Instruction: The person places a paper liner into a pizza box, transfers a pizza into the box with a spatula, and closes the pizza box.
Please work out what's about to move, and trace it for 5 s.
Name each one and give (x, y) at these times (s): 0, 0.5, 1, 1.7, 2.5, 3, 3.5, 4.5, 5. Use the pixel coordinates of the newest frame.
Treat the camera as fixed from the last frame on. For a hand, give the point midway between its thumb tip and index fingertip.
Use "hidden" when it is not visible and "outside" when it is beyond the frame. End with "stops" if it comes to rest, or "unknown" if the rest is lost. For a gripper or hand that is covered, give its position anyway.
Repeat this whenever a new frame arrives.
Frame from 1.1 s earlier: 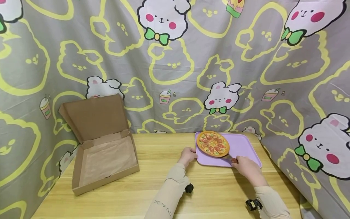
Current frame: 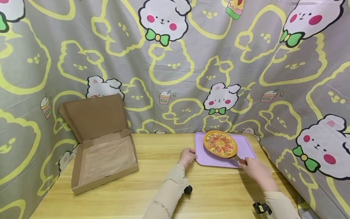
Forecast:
round toy pizza: (220, 144) (222, 143) (222, 142) (215, 142) (198, 143) (185, 142) (176, 142) (156, 142) (149, 144)
metal spatula with wooden handle: (237, 159) (240, 158) (240, 157) (233, 156) (217, 156) (204, 155) (195, 154) (176, 152) (170, 153)
left hand: (197, 156) (195, 154) (187, 151) (163, 148) (137, 149) (119, 146) (95, 148) (68, 163) (71, 167)
right hand: (244, 167) (248, 167) (249, 166) (242, 167) (225, 165) (213, 163) (203, 162) (184, 161) (177, 161)

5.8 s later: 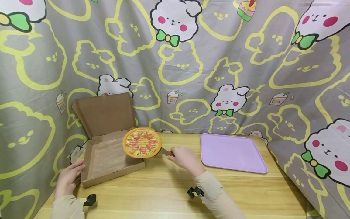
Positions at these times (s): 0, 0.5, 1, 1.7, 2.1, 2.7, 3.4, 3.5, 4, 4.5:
round toy pizza: (142, 143) (128, 144) (119, 148) (118, 152) stops
metal spatula with wooden handle: (164, 151) (151, 150) (142, 152) (139, 154) (137, 155) (138, 152) (136, 146) (136, 145) stops
right hand: (170, 159) (157, 157) (148, 158) (143, 159) (141, 159) (143, 154) (139, 146) (139, 145) (135, 139) (137, 144)

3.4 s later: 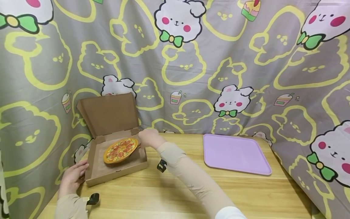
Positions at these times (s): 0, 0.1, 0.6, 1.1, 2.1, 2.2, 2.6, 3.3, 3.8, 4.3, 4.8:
metal spatula with wooden handle: (139, 146) (139, 145) (135, 142) (137, 144) (139, 155) (139, 156) (138, 155) (141, 152) (145, 152) (151, 151) (159, 144)
right hand: (142, 146) (142, 145) (138, 139) (141, 144) (148, 150) (148, 150) (148, 151) (156, 145) (159, 143) (167, 140) (176, 139)

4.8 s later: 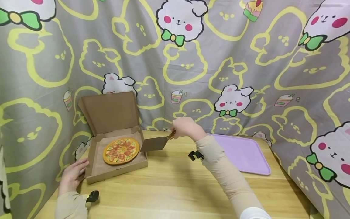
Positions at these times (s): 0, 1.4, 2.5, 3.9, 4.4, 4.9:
metal spatula with wooden handle: (160, 142) (187, 142) (228, 149) (254, 156) stops
left hand: (87, 161) (83, 157) (87, 143) (93, 136) (103, 131) (108, 124)
right hand: (176, 138) (205, 148) (247, 160) (268, 168) (269, 172) (270, 175)

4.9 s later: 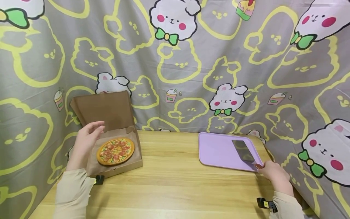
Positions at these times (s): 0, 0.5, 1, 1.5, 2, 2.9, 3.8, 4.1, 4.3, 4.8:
round toy pizza: (115, 151) (115, 151) (115, 151) (115, 151) (115, 151) (115, 151) (115, 151) (116, 151) (120, 151) (130, 153)
brown cardboard pizza box: (109, 137) (109, 137) (109, 137) (109, 137) (109, 137) (109, 137) (109, 137) (110, 137) (113, 137) (126, 137)
left hand: (102, 124) (100, 118) (91, 115) (78, 111) (73, 111) (73, 107) (73, 107) (73, 107) (77, 107) (89, 106)
right hand: (263, 173) (257, 159) (233, 141) (200, 126) (171, 117) (150, 126) (141, 157) (142, 159) (146, 159) (158, 160)

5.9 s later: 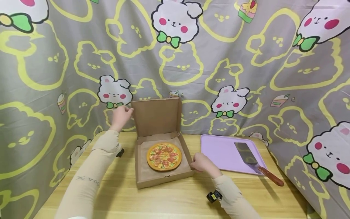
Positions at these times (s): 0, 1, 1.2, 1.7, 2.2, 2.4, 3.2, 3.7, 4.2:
right hand: (195, 168) (193, 141) (192, 130) (190, 112) (187, 108) (187, 107) (188, 112) (187, 111) (187, 105)

